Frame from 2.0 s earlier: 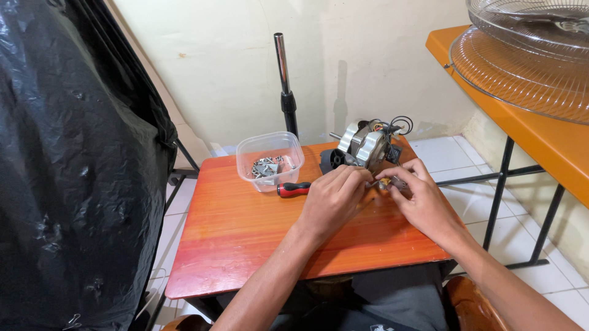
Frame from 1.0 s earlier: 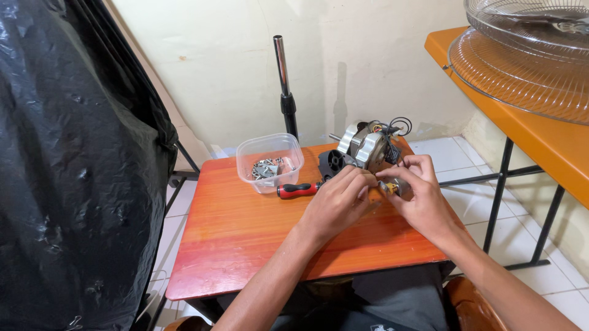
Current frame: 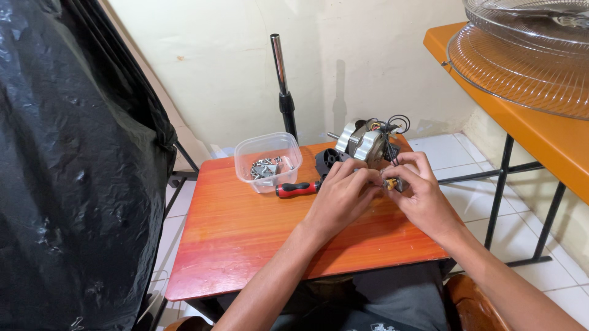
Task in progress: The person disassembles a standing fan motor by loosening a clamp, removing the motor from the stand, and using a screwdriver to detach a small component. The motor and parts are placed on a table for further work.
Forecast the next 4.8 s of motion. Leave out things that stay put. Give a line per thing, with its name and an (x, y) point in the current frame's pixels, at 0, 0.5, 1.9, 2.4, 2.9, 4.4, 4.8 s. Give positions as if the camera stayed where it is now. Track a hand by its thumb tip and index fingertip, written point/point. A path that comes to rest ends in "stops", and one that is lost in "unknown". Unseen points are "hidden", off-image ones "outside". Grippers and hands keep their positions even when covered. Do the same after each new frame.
left hand: (379, 191)/(376, 180) (378, 190)/(376, 180) (378, 192)/(375, 179) (378, 198)/(374, 192) (374, 192)/(371, 182) (376, 183)/(371, 175) (373, 188)/(369, 177)

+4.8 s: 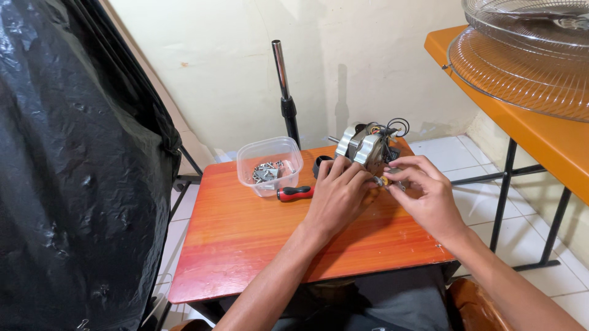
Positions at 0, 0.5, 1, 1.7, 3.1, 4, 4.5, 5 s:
right hand: (389, 188)/(390, 177) (392, 187)/(383, 174) (389, 188)/(387, 173) (391, 190)/(378, 166) (391, 185)/(385, 168) (398, 171)/(394, 178) (391, 183)/(390, 159) (397, 176)/(386, 165)

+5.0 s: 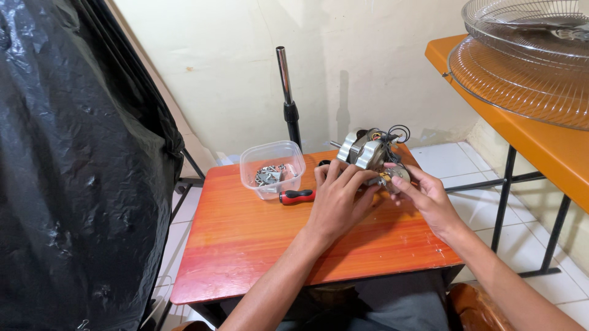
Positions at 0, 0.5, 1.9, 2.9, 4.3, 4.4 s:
small round metal oscillation motor: (395, 178) (395, 183) (395, 190) stops
red and black screwdriver: (299, 196) (299, 196) (299, 196) (299, 196) (311, 204) (312, 206)
left hand: (377, 189)/(374, 174) (379, 196)/(378, 184) (369, 190)/(367, 181) (383, 197)/(380, 185) (336, 210)/(330, 199) (330, 213)/(331, 203)
right hand: (397, 180)/(386, 168) (393, 195)/(391, 170) (401, 171)/(393, 186) (403, 175)/(389, 200) (382, 197)/(379, 181) (384, 195)/(380, 180)

